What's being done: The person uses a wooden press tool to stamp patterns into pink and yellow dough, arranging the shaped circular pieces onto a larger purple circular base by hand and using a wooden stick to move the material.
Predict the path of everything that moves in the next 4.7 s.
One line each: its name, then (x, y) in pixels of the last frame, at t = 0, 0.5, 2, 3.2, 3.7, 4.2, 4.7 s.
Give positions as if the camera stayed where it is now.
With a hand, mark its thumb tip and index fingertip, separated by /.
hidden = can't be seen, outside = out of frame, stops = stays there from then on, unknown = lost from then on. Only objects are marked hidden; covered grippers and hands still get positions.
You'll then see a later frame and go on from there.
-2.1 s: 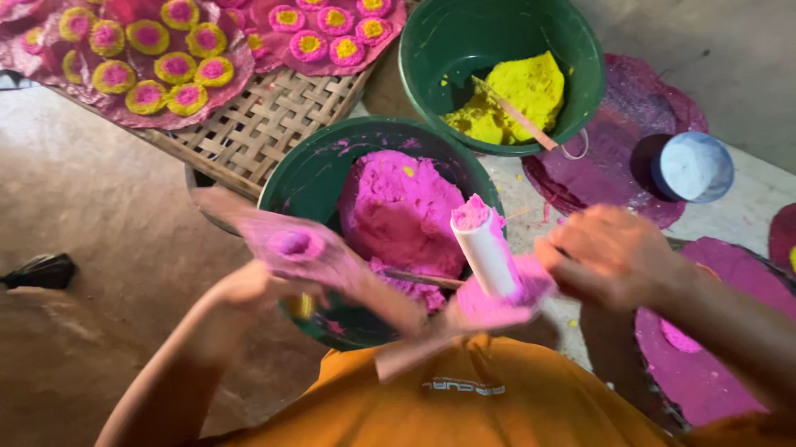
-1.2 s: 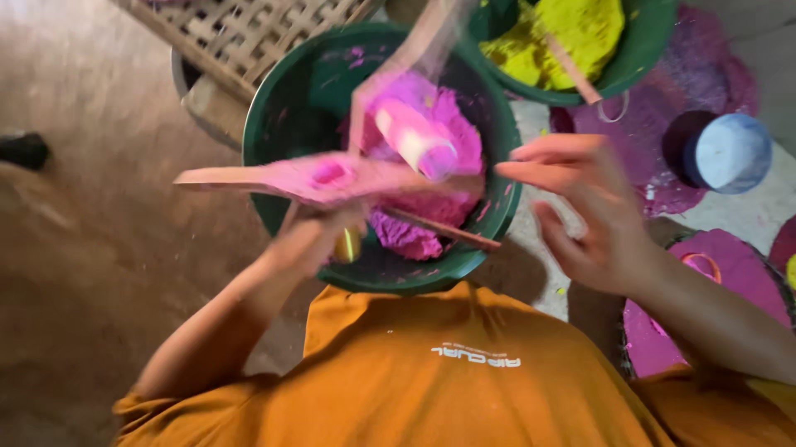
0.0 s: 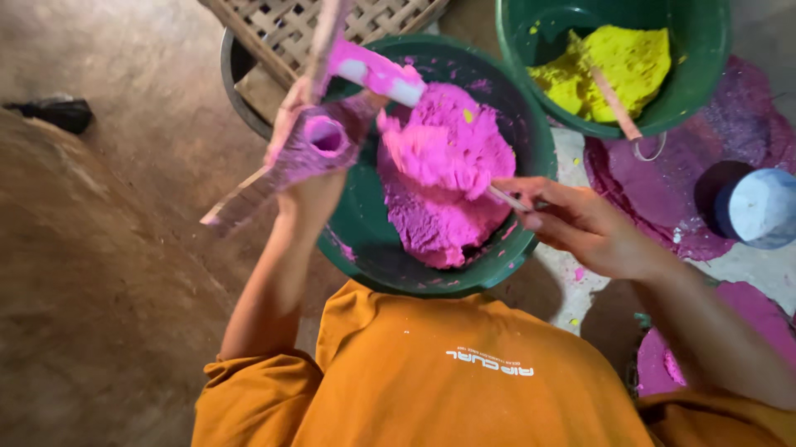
wooden press half with brass barrel: (317, 140) (339, 109) (379, 157) (362, 123) (385, 111) (466, 152) (669, 382)
wooden press half with white plunger: (342, 60) (393, 41) (433, 94) (412, 41) (429, 4) (567, 102) outside
wooden spatula with pink dough on it: (498, 194) (468, 182) (555, 186) (489, 132) (465, 167) (468, 240) (468, 240)
left hand: (360, 119)/(329, 87) (381, 120)/(382, 105) (414, 169)/(404, 117) (402, 102)/(391, 57) (414, 116)/(414, 76) (474, 198)/(487, 179) (686, 442)/(706, 434)
right hand: (525, 222)/(495, 186) (517, 226)/(500, 188) (566, 207)/(537, 183) (519, 170)/(507, 118) (482, 188)/(477, 149) (556, 250)/(580, 194) outside

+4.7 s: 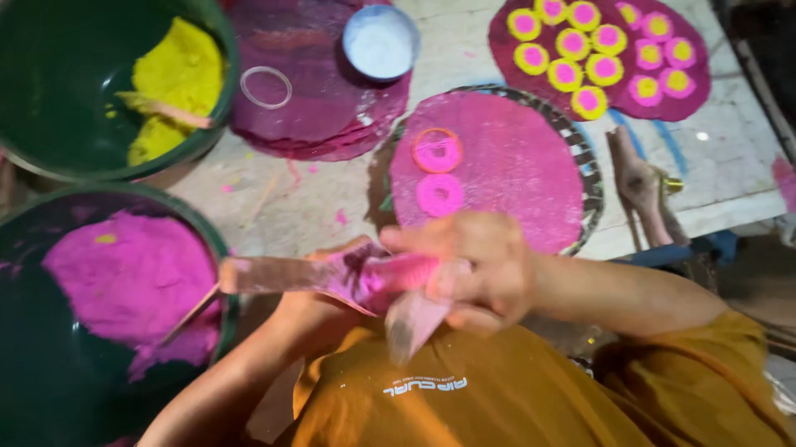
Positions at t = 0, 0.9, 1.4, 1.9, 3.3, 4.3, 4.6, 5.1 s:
wooden press half with brass barrel: (346, 276) (570, 156) (468, 195) (469, 146) (562, 110) (482, 146) (456, 123) (459, 117)
wooden press half with white plunger: (423, 304) (633, 156) (516, 169) (507, 120) (620, 107) (518, 122) (481, 100) (481, 98)
orange ring mould: (437, 150) (437, 150) (437, 150) (437, 150) (445, 171) (444, 136) stops
left hand: (398, 298)/(404, 275) (407, 153)/(398, 130) (381, 110)/(427, 78) (401, 83)/(414, 67) (446, 207)/(442, 140) (398, 64)/(457, 43) (379, 57)/(399, 57) (400, 70)/(409, 66)
right hand: (446, 308)/(440, 285) (635, 225)/(591, 202) (557, 185)/(503, 218) (555, 144)/(530, 174) (646, 124)/(570, 152) (549, 133)/(517, 175) (515, 107)/(521, 159) (505, 101)/(531, 148)

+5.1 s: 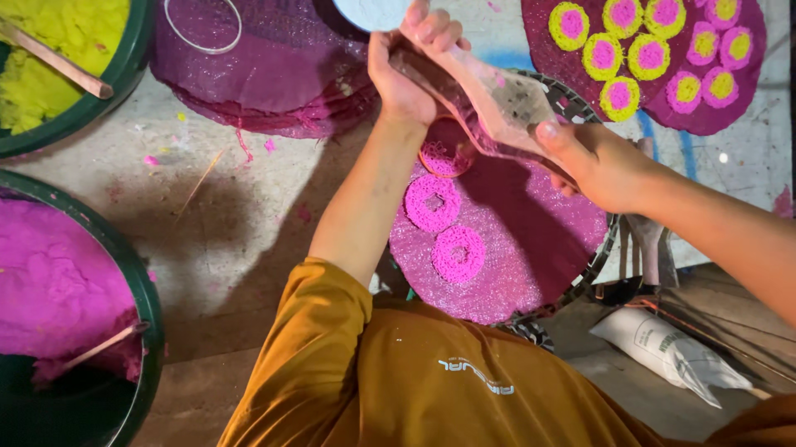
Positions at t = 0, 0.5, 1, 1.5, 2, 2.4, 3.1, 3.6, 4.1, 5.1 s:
wooden press half with brass barrel: (473, 127) (455, 137) (485, 106) (570, 86) (667, 159) (675, 199) (594, 170) (488, 174) (469, 175) (573, 165)
wooden press half with white plunger: (510, 106) (490, 117) (522, 87) (618, 87) (712, 180) (718, 214) (640, 186) (515, 146) (490, 147) (613, 159)
orange ring mould: (446, 150) (446, 150) (446, 150) (455, 132) (501, 93) (473, 96) (456, 162) (447, 184) (447, 184) (461, 162)
round black tray with purple mesh mat: (500, 205) (500, 205) (500, 205) (500, 205) (500, 205) (501, 182) stops
left hand: (397, 30)/(411, 28) (379, 33)/(395, 38) (405, 18)/(454, 61) (456, 153)/(437, 70) (499, 101)/(481, 23) (396, 117)/(402, 85) (437, 191)/(448, 177) (396, 48)/(421, 69) (379, 68)/(392, 91) (489, 179)/(452, 121)
right hand: (545, 125)/(555, 179) (528, 134)/(530, 183) (560, 125)/(537, 151) (641, 134)/(572, 152) (702, 239)/(620, 214) (705, 281)/(622, 229) (657, 243)/(561, 205) (557, 156)/(536, 199) (531, 161)/(533, 197) (674, 204)/(607, 192)

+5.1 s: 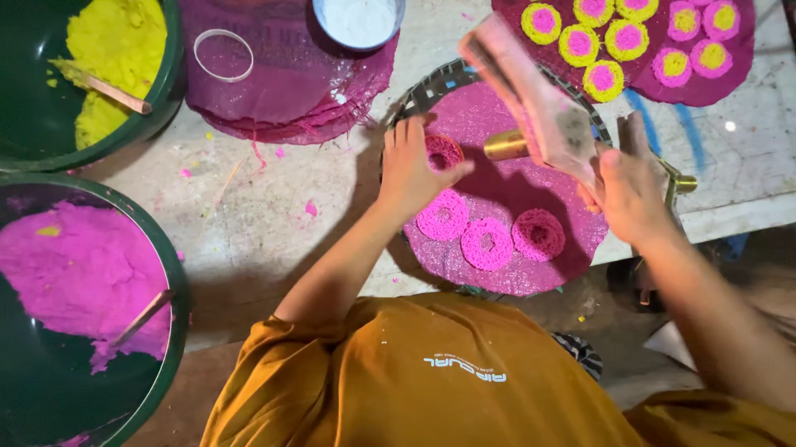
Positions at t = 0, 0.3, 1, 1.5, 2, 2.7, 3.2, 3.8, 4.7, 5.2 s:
wooden press half with brass barrel: (529, 139) (597, 160) (466, 417) outside outside outside outside outside outside outside
wooden press half with white plunger: (562, 129) (629, 165) outside outside outside outside outside outside outside outside
wooden spatula with pink dough on it: (139, 320) (139, 320) (139, 320) (139, 320) (139, 320) (84, 268) (139, 330) outside (58, 294) outside
orange ring mould: (439, 154) (446, 152) (462, 138) stops
left hand: (467, 168)/(428, 121) (465, 168)/(422, 120) outside/(551, 428) outside outside outside outside outside outside outside
right hand: (615, 156)/(571, 165) (666, 209)/(594, 192) (584, 419)/(587, 362) outside outside (44, 345)/(32, 331) (122, 350)/(100, 346) outside (25, 361)/outside outside

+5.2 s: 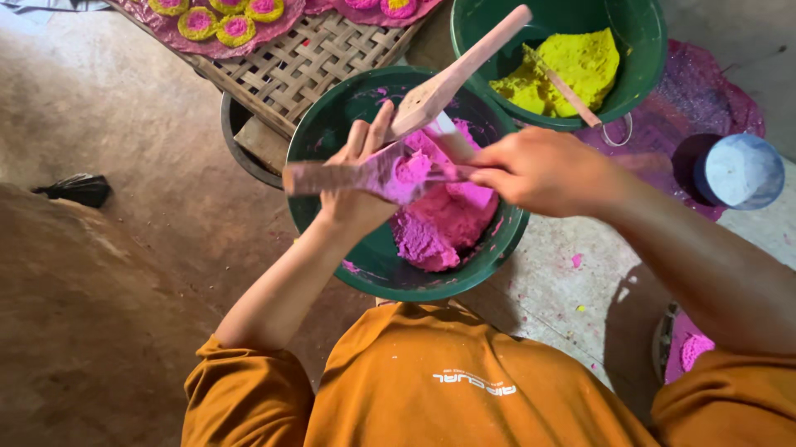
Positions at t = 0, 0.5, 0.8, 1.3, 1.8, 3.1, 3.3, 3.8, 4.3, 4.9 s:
wooden press half with brass barrel: (392, 174) (372, 183) (385, 183) (345, 137) (313, 112) (767, 406) (747, 386) outside outside (777, 344)
wooden press half with white plunger: (429, 102) (420, 121) (432, 127) (358, 66) (319, 53) (779, 430) outside outside outside outside
wooden spatula with pink dough on it: (522, 170) (567, 185) (528, 194) (424, 192) (427, 224) (448, 212) stops
orange ring mould: (773, 324) (773, 324) (773, 324) (773, 324) (773, 324) (773, 324) (773, 324) (773, 324) (725, 323) (717, 324)
round black tray with purple mesh mat: (687, 345) (687, 345) (687, 345) (687, 345) (687, 345) (687, 345) (687, 345) (795, 365) (771, 363) (771, 363)
left hand: (409, 165)/(394, 125) (398, 192)/(378, 130) (414, 188)/(392, 127) (372, 141)/(335, 90) (343, 122)/(322, 88) outside (742, 382)/(778, 363) (647, 267)/(657, 241) (696, 337)/(733, 316) (777, 244)/outside
right hand: (466, 182)/(451, 177) (510, 204)/(501, 188) (444, 207)/(443, 197) (449, 213)/(430, 174) (457, 246)/(438, 212) outside/(764, 432) outside/(741, 440) outside outside/(790, 440) outside/(789, 430)

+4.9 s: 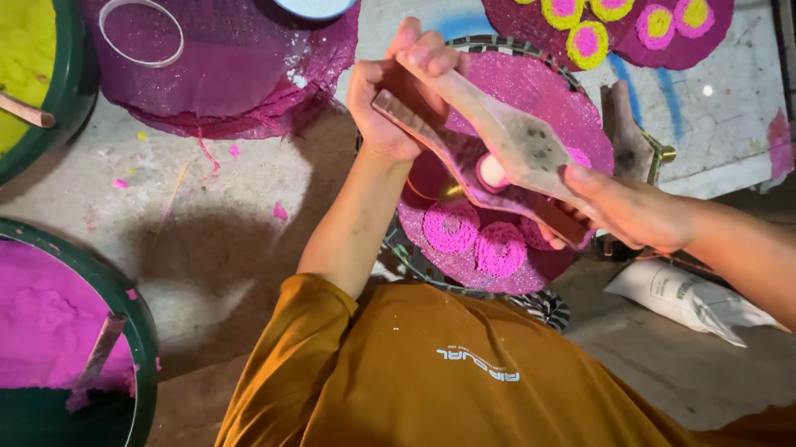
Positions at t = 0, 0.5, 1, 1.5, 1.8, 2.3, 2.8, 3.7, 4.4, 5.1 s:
wooden press half with brass barrel: (470, 171) (449, 167) (419, 143) (545, 144) (639, 158) (659, 193) (545, 191) (509, 145) (662, 162) (653, 217)
wooden press half with white plunger: (525, 147) (484, 141) (459, 132) (612, 138) (703, 171) (715, 218) (587, 169) (537, 129) (704, 165) (688, 230)
orange ring mould: (432, 174) (432, 174) (432, 174) (422, 160) (447, 155) (505, 165) (527, 185) (527, 185) (540, 179) hidden
left hand: (379, 65)/(402, 50) (361, 61)/(372, 56) (334, 32)/(351, 39) (420, 173)/(420, 91) (435, 189)/(451, 99) (491, 173)/(520, 119) (464, 36)/(511, 71) (420, 8)/(443, 45) (499, 190)/(502, 113) (572, 209)/(612, 129)
right hand: (575, 171)/(539, 213) (530, 164)/(520, 214) (500, 160)/(504, 200) (666, 173)/(577, 196) (747, 228)/(626, 196) (746, 277)/(633, 235) (615, 189)/(592, 239) (568, 152)/(560, 172) (746, 208)/(661, 227) (656, 295)/(638, 282)

